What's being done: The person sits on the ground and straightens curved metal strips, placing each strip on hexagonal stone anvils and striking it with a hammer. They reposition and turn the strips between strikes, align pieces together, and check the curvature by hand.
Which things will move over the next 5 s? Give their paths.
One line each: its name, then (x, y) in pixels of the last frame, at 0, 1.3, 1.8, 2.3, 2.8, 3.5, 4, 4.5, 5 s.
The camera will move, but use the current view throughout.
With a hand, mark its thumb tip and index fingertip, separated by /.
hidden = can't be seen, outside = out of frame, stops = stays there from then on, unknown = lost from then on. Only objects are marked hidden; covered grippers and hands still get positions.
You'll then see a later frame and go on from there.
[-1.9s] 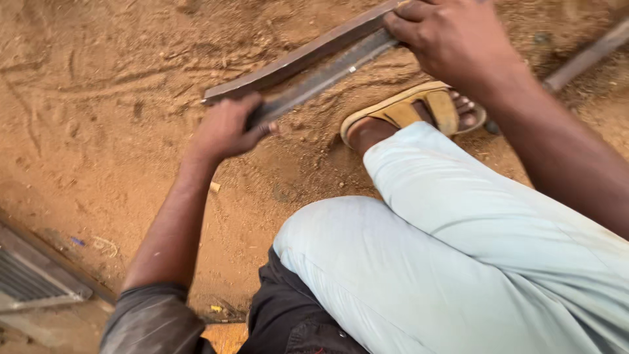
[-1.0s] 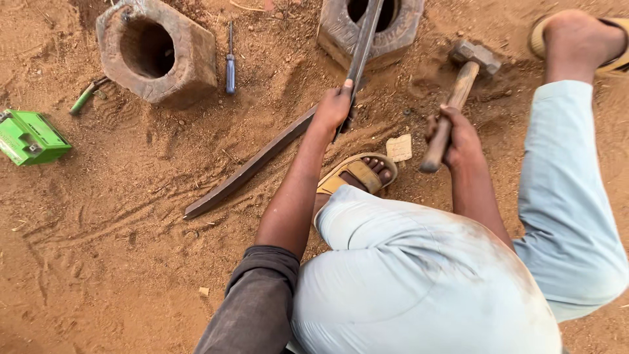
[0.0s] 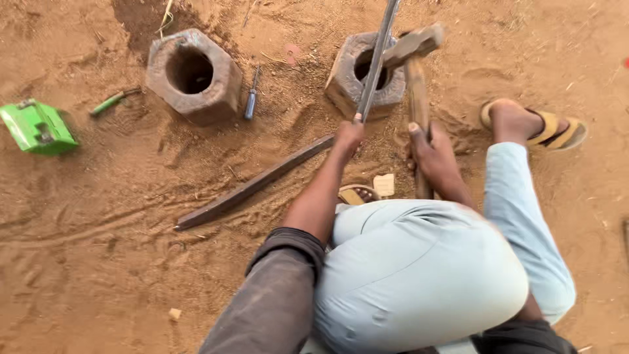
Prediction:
curved grey metal strip with weld: (378, 54) (372, 77) (375, 73) (335, 161) (281, 164) (287, 167) (280, 167) (274, 167) (282, 170)
wooden-handled hammer: (418, 93) (405, 80) (424, 150) (410, 150) stops
left hand: (365, 110)/(366, 125) (348, 139)/(349, 158) (350, 135)/(343, 136) (259, 231)/(247, 221) (203, 214)/(203, 208) (218, 221)/(210, 212) (212, 216)/(202, 211) (201, 206)/(195, 199) (217, 209)/(205, 203)
right hand: (414, 125)/(417, 135) (400, 105)/(401, 119) (417, 165)/(408, 176) (369, 156)/(365, 134) (311, 150)/(310, 144) (315, 157)/(312, 150) (309, 157)/(304, 147) (304, 159)/(309, 152) (319, 162)/(328, 158)

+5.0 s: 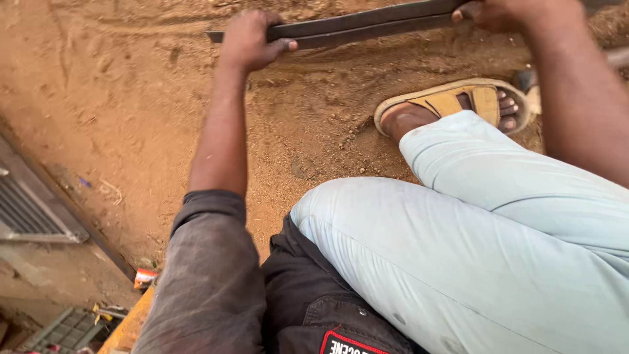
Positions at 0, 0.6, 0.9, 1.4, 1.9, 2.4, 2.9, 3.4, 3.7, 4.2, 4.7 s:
curved grey metal strip with weld: (403, 13) (499, 53) (538, 52) (529, 46) (527, 53) (544, 50) (550, 51) (549, 43) (546, 45) (548, 47) (541, 46)
curved rusty metal strip: (403, 28) (532, 58) outside outside (616, 73) outside outside (599, 43) (596, 40) (628, 40) outside
left hand: (297, 47)/(285, 32) (365, 52)/(361, 25) (396, 39)/(397, 9) (384, 33)/(388, 5) (381, 31)/(386, 6) (391, 39)/(397, 5) (402, 43)/(403, 6) (408, 46)/(409, 1) (407, 45)/(408, 5) (407, 47)/(406, 6) (403, 42)/(403, 8)
right hand: (465, 17)/(481, 13) (559, 79)/(564, 71) (590, 79)/(593, 69) (577, 76)/(587, 59) outside outside outside outside outside outside outside

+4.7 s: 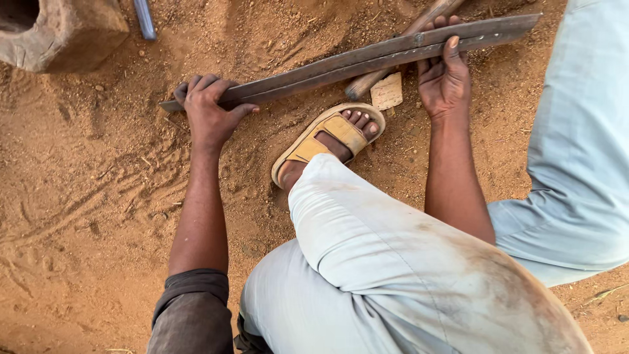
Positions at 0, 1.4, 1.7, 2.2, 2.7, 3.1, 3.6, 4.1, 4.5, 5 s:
curved grey metal strip with weld: (354, 57) (346, 59) (350, 58) (361, 53) (357, 51) (347, 38) (354, 43) (340, 54) (338, 52) (333, 56)
curved rusty metal strip: (357, 70) (349, 72) (351, 72) (366, 67) (359, 62) (348, 50) (357, 54) (344, 65) (333, 68) (334, 69)
left hand: (258, 110)/(239, 88) (251, 114)/(223, 88) (254, 113)/(228, 91) (263, 109)/(235, 85) (297, 78)/(282, 69) (300, 63)/(283, 55) (308, 64)/(281, 41) (312, 70)/(294, 62) (313, 73)/(294, 62) (313, 76)/(292, 60)
right hand: (451, 39)/(453, 22) (510, 33)/(490, 22) (522, 34)/(503, 16) (528, 29)/(514, 10) (518, 19)/outside (516, 2)/outside (524, 9)/outside (493, 9)/outside (348, 66)/(349, 39) (353, 63)/(354, 41)

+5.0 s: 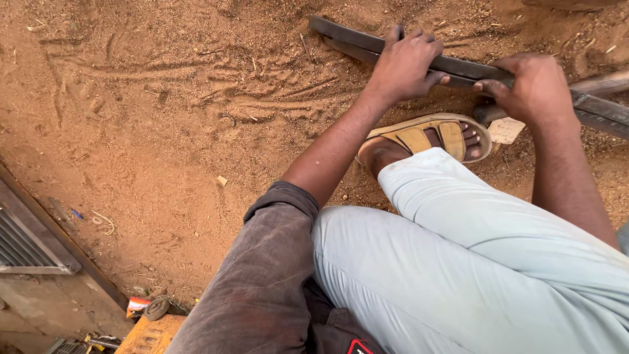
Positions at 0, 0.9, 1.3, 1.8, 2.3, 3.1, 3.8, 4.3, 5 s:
curved grey metal strip with weld: (472, 71) (453, 106) (450, 101) (391, 76) (412, 68) (412, 72) (403, 75) (405, 73) (419, 66)
curved rusty metal strip: (464, 84) (454, 92) (446, 88) (429, 74) (411, 60) (410, 65) (401, 67) (403, 65) (416, 58)
left hand: (446, 79)/(435, 53) (397, 102)/(408, 77) (396, 95)/(408, 73) (329, 96)/(334, 75) (320, 96)/(325, 79) (325, 99)/(328, 81) (317, 98)/(323, 83) (315, 98)/(322, 84) (384, 94)/(398, 68)
right hand: (482, 88)/(495, 69) (471, 120)/(474, 106) (472, 112)/(475, 101) (402, 82)/(393, 63) (452, 74)/(465, 54) (512, 51)/(489, 39) (502, 54)/(490, 43) (505, 53)/(487, 41) (520, 57)/(504, 44)

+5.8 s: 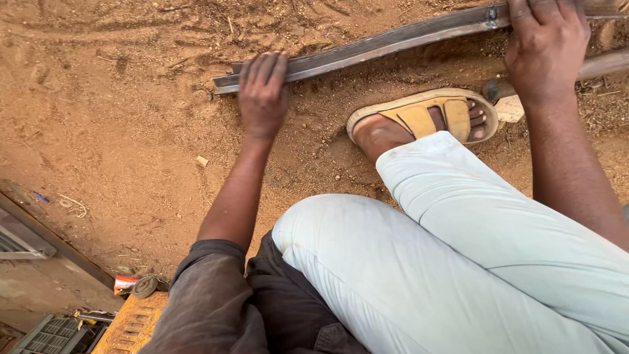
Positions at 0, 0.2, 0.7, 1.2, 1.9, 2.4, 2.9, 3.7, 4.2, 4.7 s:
curved grey metal strip with weld: (413, 37) (412, 37) (426, 37) (418, 37) (422, 38) (430, 37) (421, 37) (425, 34) (412, 35) (431, 31)
curved rusty metal strip: (411, 29) (411, 28) (424, 27) (415, 27) (419, 27) (427, 27) (419, 28) (424, 24) (412, 26) (429, 22)
left hand: (280, 68)/(285, 53) (279, 71)/(284, 54) (289, 70)/(293, 54) (236, 81)/(229, 57) (241, 79)/(229, 57) (239, 77)/(234, 61) (266, 79)/(253, 54) (290, 67)/(301, 52) (292, 69)/(302, 49) (298, 70)/(307, 46)
right hand: (538, 15)/outside (540, 13)/outside (557, 26)/(533, 5) (555, 27)/outside unknown

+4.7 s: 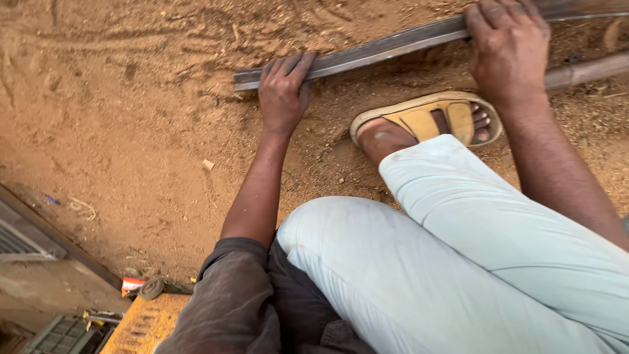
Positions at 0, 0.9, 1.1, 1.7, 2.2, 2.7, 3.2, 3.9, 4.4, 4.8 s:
curved grey metal strip with weld: (432, 35) (430, 38) (439, 34) (413, 43) (408, 44) (432, 38) (422, 39) (421, 32) (410, 35) (427, 36)
curved rusty metal strip: (430, 27) (428, 28) (436, 26) (410, 34) (406, 36) (430, 29) (420, 30) (421, 23) (410, 26) (427, 25)
left hand: (301, 75)/(310, 52) (394, 78)/(389, 40) (395, 81)/(410, 49) (333, 64)/(335, 49) (322, 68)/(327, 52) (317, 73)/(322, 54) (314, 70)/(317, 55) (310, 64)/(311, 52) (307, 66)/(309, 53) (305, 69)/(309, 54)
right hand: (490, 26)/(474, 18) (502, 38)/(490, 21) (498, 32)/(478, 23) (444, 38)/(431, 26) (431, 37)/(429, 24) (491, 39)/(487, 5) (549, 30)/(547, 12) (564, 24)/(572, 2) unknown

